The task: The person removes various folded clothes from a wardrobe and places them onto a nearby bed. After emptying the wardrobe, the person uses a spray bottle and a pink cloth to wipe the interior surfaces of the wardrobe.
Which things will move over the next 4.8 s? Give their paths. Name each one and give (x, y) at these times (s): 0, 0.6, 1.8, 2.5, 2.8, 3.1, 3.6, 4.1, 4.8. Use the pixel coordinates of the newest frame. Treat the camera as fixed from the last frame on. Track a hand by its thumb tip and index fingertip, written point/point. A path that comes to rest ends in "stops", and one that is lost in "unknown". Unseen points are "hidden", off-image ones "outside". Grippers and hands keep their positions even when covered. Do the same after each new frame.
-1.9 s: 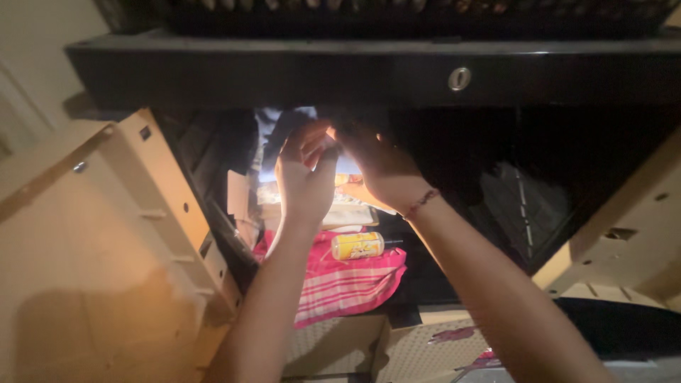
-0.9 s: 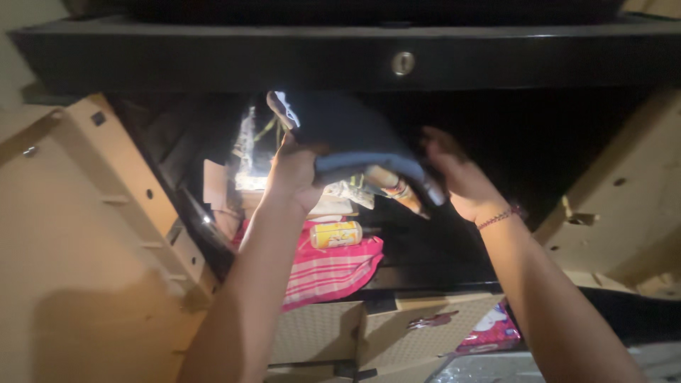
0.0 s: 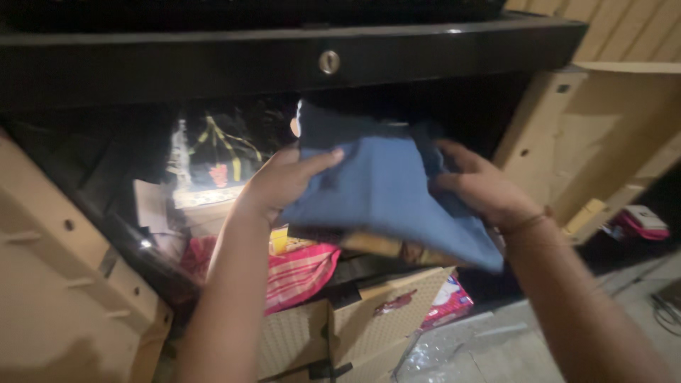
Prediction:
folded blue shirt bundle: (383, 191) outside outside outside stops
folded dark floral clothes bundle: (223, 160) (223, 160) (223, 160) (223, 160) (223, 160) (223, 160) (223, 160) (168, 142) (269, 163)
left hand: (338, 155)/(343, 154) outside/(586, 288) outside outside (648, 288)/(662, 238) (506, 199)/(522, 147) (249, 172)/(205, 109) (157, 164)/(79, 145) (238, 137)/(225, 115)
right hand: (436, 183)/(427, 150) outside unknown

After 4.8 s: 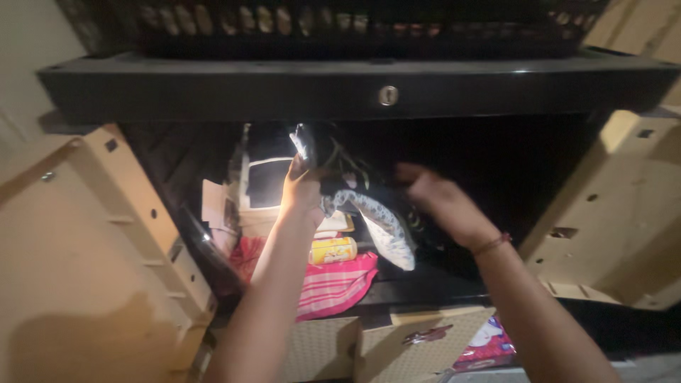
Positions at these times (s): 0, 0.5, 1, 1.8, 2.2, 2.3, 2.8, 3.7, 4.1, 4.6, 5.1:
folded dark floral clothes bundle: (356, 191) (408, 187) (548, 234) hidden hidden hidden hidden hidden hidden hidden hidden
folded black garment with white stripe: (268, 176) (268, 176) (268, 176) (268, 176) (268, 176) (268, 176) (268, 176) (268, 176) (268, 176) (242, 171) (263, 155)
left hand: (333, 165)/(324, 145) (345, 140)/(365, 135) (486, 191)/(489, 157) outside unknown
right hand: (417, 179)/(404, 168) (467, 192)/(447, 190) (627, 235)/(580, 191) unknown

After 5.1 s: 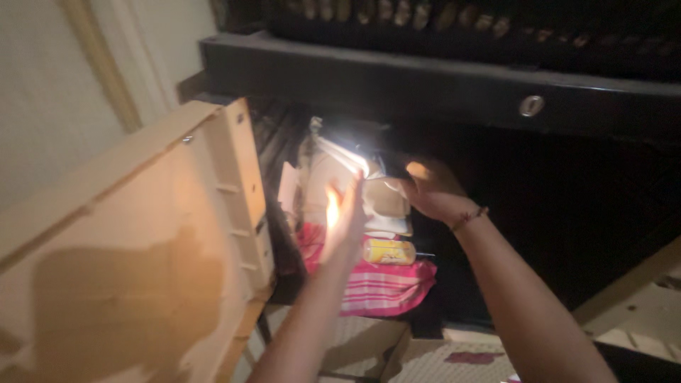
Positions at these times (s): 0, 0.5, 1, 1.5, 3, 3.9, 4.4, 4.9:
folded black garment with white stripe: (372, 154) (396, 166) (498, 191) outside hidden hidden hidden hidden
left hand: (359, 175)/(330, 181) (372, 168)/(358, 152) (429, 172)/(427, 163) (646, 187)/(635, 191) unknown
right hand: (394, 179)/(399, 164) (454, 169)/(438, 159) (535, 173)/(524, 166) outside unknown

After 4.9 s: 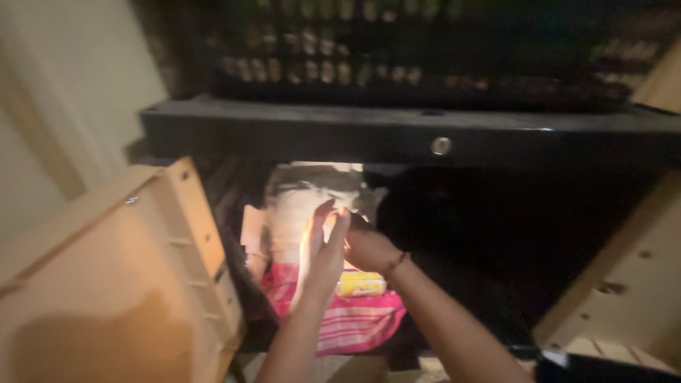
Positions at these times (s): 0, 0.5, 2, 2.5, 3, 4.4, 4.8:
folded cream collared shirt: hidden hidden hidden hidden hidden (302, 203) (298, 189)
left hand: (344, 212)/(338, 202) (299, 222)/(302, 230) unknown
right hand: (333, 243)/(328, 218) (333, 213)/(331, 209) unknown

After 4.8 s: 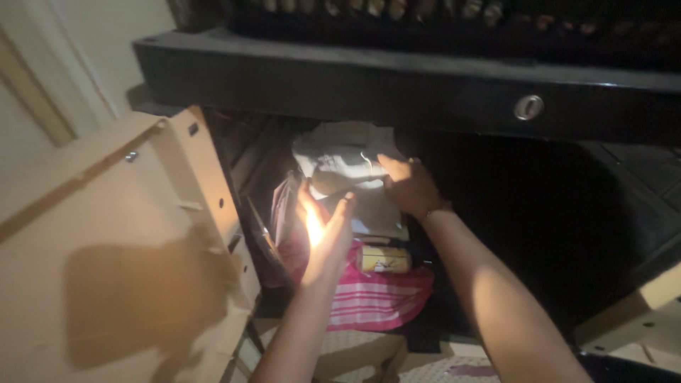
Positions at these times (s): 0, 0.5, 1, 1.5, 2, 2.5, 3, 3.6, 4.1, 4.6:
folded cream collared shirt: (343, 165) (372, 179) (447, 195) (632, 326) hidden hidden hidden hidden hidden hidden
left hand: (351, 197)/(305, 178) (344, 188)/(328, 175) (420, 196)/(404, 149) (563, 196)/(571, 216) unknown
right hand: (389, 174)/(380, 157) (426, 207)/(426, 193) (506, 182)/(488, 177) outside/(675, 249) unknown

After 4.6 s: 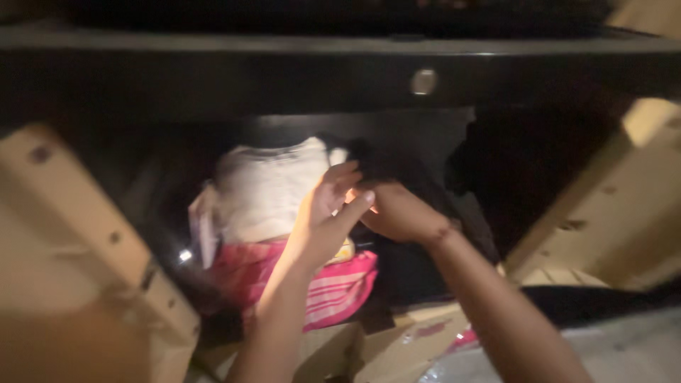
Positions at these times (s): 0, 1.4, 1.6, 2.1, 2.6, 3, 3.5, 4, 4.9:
bunch of white papers: (203, 221) (203, 221) (188, 238) (192, 226) (211, 213) (271, 165) (323, 157) (294, 175) (292, 187)
left hand: (369, 197)/(354, 163) (262, 212)/(247, 188) (258, 219)/(254, 212) (259, 217)/(263, 213) (258, 215)/(256, 210) (280, 209)/(269, 191) (316, 177)/(306, 174) (289, 205)/(286, 196) (274, 194)/(280, 190)
right hand: (356, 208)/(350, 199) (216, 184)/(230, 193) (187, 202)/(200, 205) (195, 213)/(204, 208) (226, 200)/(230, 185) (293, 160)/(297, 146) (353, 164)/(348, 152) (232, 220)/(211, 218) (322, 194)/(307, 193)

